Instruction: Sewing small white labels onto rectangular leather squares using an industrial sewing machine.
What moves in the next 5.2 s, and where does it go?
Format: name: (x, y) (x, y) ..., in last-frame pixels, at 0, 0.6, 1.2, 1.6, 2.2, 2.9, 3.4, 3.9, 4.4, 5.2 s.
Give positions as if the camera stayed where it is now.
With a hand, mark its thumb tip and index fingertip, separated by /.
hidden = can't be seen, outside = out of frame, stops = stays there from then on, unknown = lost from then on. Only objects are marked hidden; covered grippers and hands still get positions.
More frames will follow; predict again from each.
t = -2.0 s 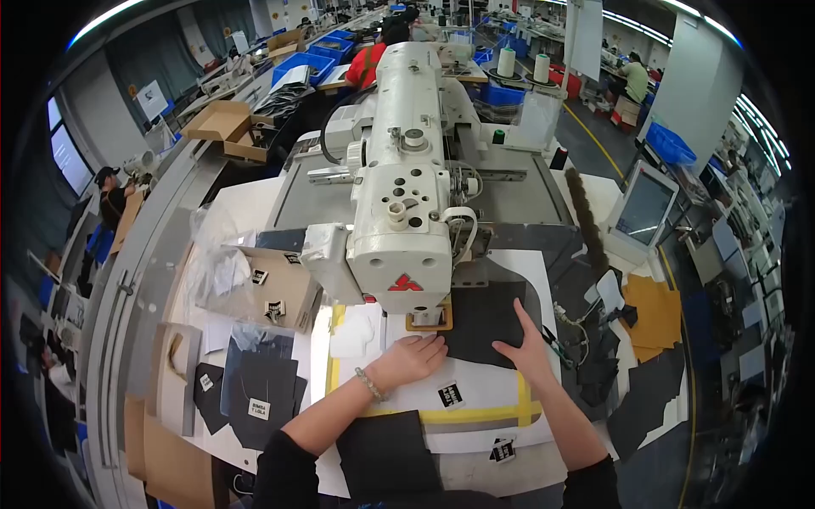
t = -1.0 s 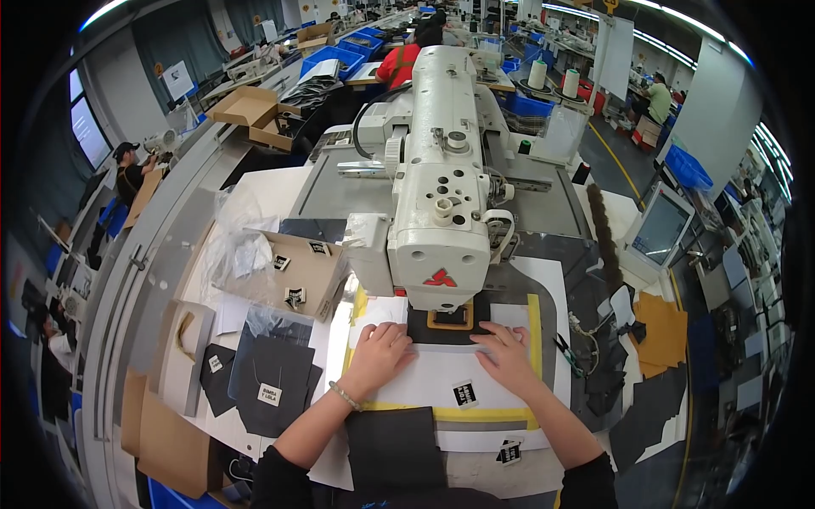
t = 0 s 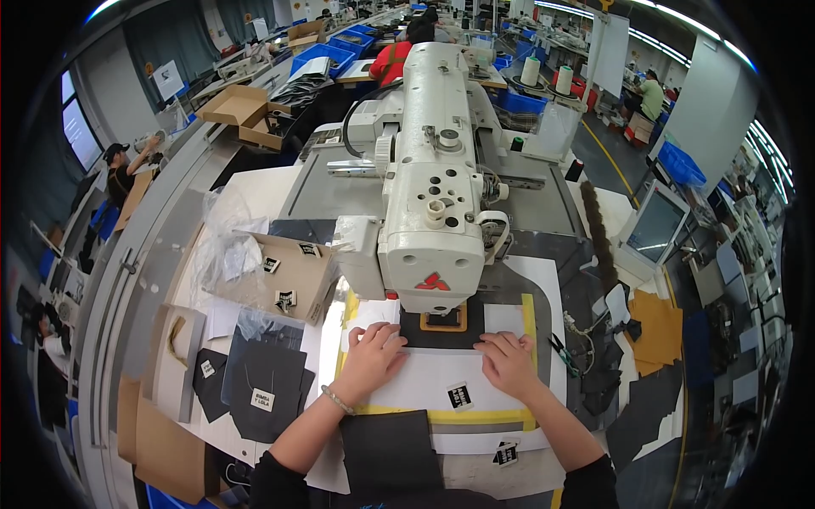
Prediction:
small white printed label: (458, 396) (458, 396) (458, 396) (458, 396) (458, 396) (458, 396) (459, 396) (470, 379) (459, 358) (440, 325)
left hand: (402, 357)/(403, 343) (403, 357)/(400, 343) (401, 359)/(399, 350) (400, 357)/(400, 342) (401, 361)/(407, 348) (397, 365)/(405, 349) (453, 392)/(465, 382) (472, 389)/(475, 374) (442, 365)/(445, 351) (426, 348)/(438, 340)
right hand: (486, 360)/(479, 349) (486, 360)/(477, 350) (486, 356)/(479, 346) (485, 357)/(479, 346) (483, 359)/(477, 345) (483, 358)/(477, 346) (501, 396)/(496, 383) (463, 402)/(481, 378) (469, 370)/(470, 366) (455, 341)/(456, 335)

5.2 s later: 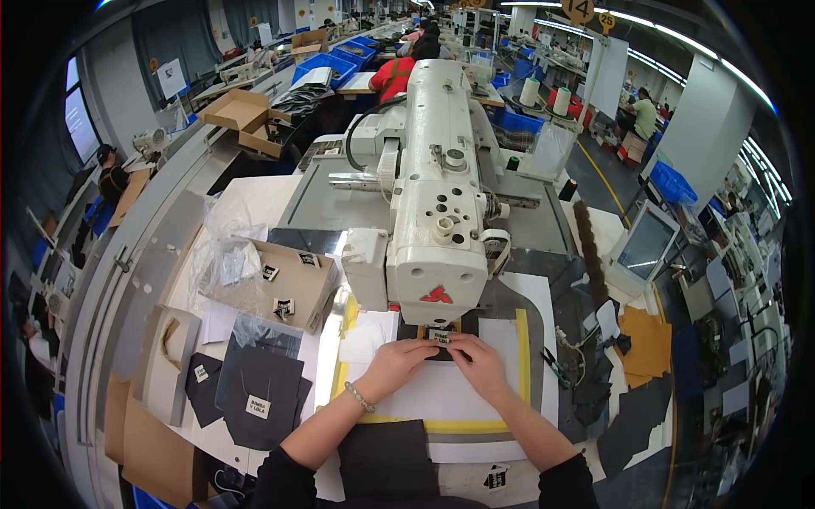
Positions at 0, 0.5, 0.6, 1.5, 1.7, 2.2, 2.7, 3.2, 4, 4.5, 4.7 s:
left hand: (423, 360)/(435, 351) (427, 359)/(434, 345) (432, 364)/(437, 343) (431, 367)/(414, 319) (432, 367)/(414, 319) (429, 366)/(413, 318) (425, 359)/(412, 317) (419, 349)/(409, 313) (405, 357)/(406, 333) (402, 346)/(421, 337) (403, 348)/(419, 339)
right hand: (451, 353)/(452, 347) (446, 343)/(446, 338) (446, 343)/(445, 338) (448, 356)/(436, 335) (448, 355)/(436, 336) (448, 355)/(434, 338) (447, 349)/(434, 334) (450, 341)/(440, 327) (439, 363)/(433, 351) stops

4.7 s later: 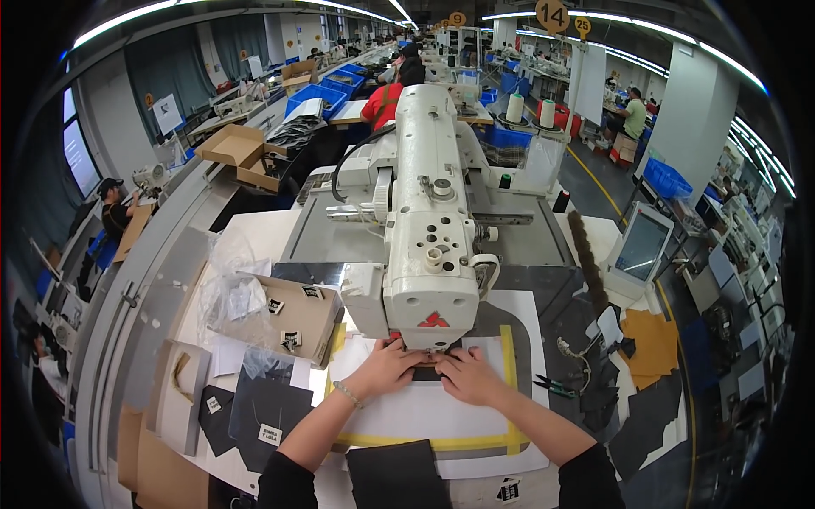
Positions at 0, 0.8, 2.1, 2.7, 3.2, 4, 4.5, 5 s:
black leather piece: (427, 366) (427, 366) (438, 360) (444, 354) (433, 375) (415, 446) (417, 458) (415, 458)
small white printed label: (429, 352) (429, 352) (429, 352) (442, 351) (445, 380) (438, 446) (438, 456) (434, 455)
green and black thread snips: (554, 386) (554, 386) (554, 386) (554, 386) (554, 386) (570, 379) (492, 404) (446, 404)
left hand: (409, 372)/(424, 361) (406, 371)/(423, 361) (397, 369)/(396, 370) (416, 368)/(423, 362) (428, 401)/(440, 394) (435, 475)/(444, 467) (436, 488)/(448, 480) (435, 489)/(448, 480)
right hand: (444, 380)/(440, 368) (453, 376)/(451, 369) (457, 372)/(453, 367) (458, 385)/(467, 368) (475, 393)/(475, 393) (573, 392)/(577, 378) (497, 400)/(496, 384) (462, 400)/(448, 392)

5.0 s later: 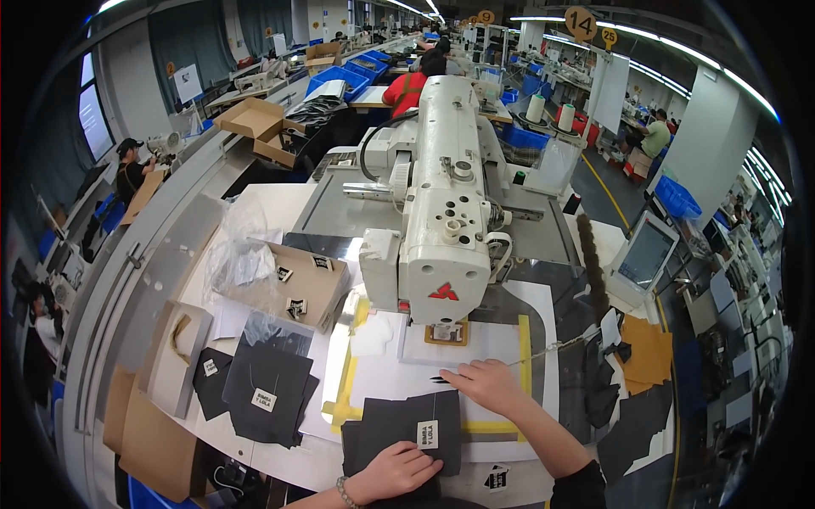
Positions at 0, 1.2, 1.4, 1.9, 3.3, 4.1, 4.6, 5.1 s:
black leather piece: (410, 433) (261, 399) (260, 390) (270, 390) stops
small white printed label: (428, 434) (257, 418) (253, 414) stops
green and black thread snips: (447, 379) (528, 365) (528, 363) (535, 365) stops
thin white backing sheet: hidden hidden hidden hidden (378, 339) (408, 411) (402, 407) (396, 403)
left hand: (425, 470)/(439, 461) (232, 421)/(230, 420) (233, 415)/(222, 400) (243, 408)/(227, 391) (376, 356)/(374, 345) (396, 419)/(405, 414) (407, 411)/(418, 390) (403, 407)/(415, 389)
right hand: (459, 383)/(447, 374) (528, 369)/(533, 353) (525, 369)/(530, 353) (531, 373)/(537, 357) (429, 436)/(430, 418) (425, 408)/(426, 379) (426, 406)/(430, 403) (426, 395)/(425, 389)

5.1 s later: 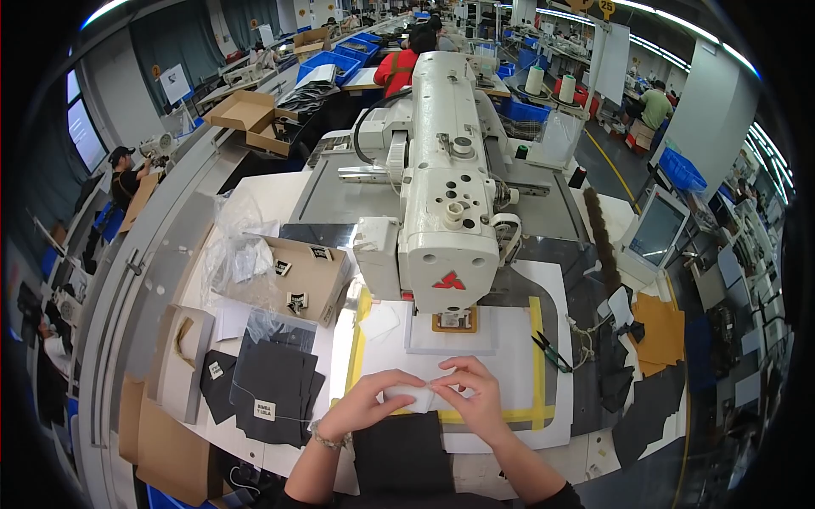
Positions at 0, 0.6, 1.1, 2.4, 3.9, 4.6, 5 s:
thin white backing sheet: (415, 397) (426, 372) (434, 343) (453, 338) stops
thin white backing sheet: (405, 397) (399, 371) (365, 331) (373, 328) stops
left hand: (412, 401)/(423, 381) (406, 373)/(406, 368) (365, 333)/(356, 324) (455, 380)/(453, 335) (459, 389)/(463, 350) (463, 387)/(459, 349) (462, 385)/(454, 342)
right hand: (436, 388)/(434, 381) (436, 364)/(435, 363) (450, 340)/(451, 343) (463, 366)/(464, 343) (466, 367)/(467, 339) (466, 364)/(463, 339) (463, 361)/(460, 337)

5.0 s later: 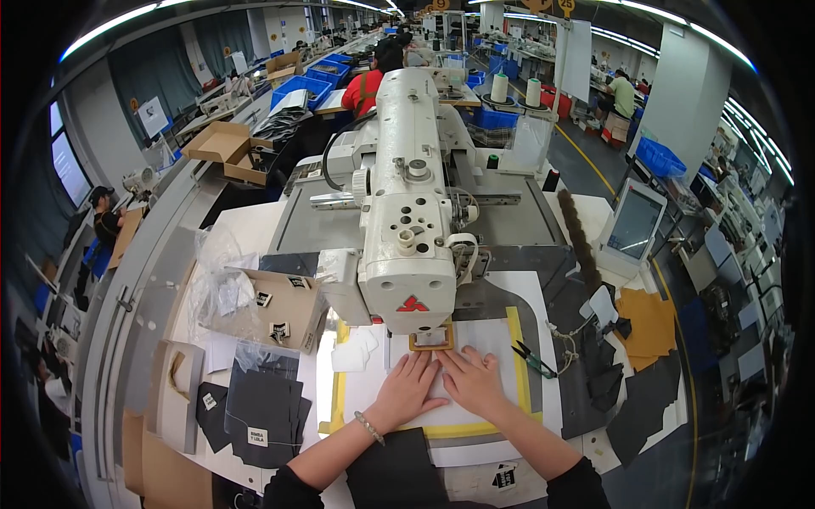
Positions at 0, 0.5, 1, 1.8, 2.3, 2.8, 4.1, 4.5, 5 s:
black leather piece: (395, 468) (395, 468) (395, 468) (398, 470) (400, 471) (400, 471) (492, 375) (486, 356) (489, 353)
left hand: (447, 400)/(435, 359) (448, 394)/(440, 357) (452, 376)/(441, 343) (406, 454)/(413, 435) (409, 453)/(416, 433) (411, 450)/(416, 433) (462, 418)/(477, 391) (446, 386)/(449, 383) (442, 375)/(450, 360)
right hand: (446, 377)/(441, 353) (447, 380)/(442, 358) (446, 382)/(441, 360) (435, 469)/(426, 443) (430, 481)/(417, 457) (432, 479)/(420, 455) (502, 396)/(524, 360) (495, 381)/(520, 336) (495, 376)/(522, 331)

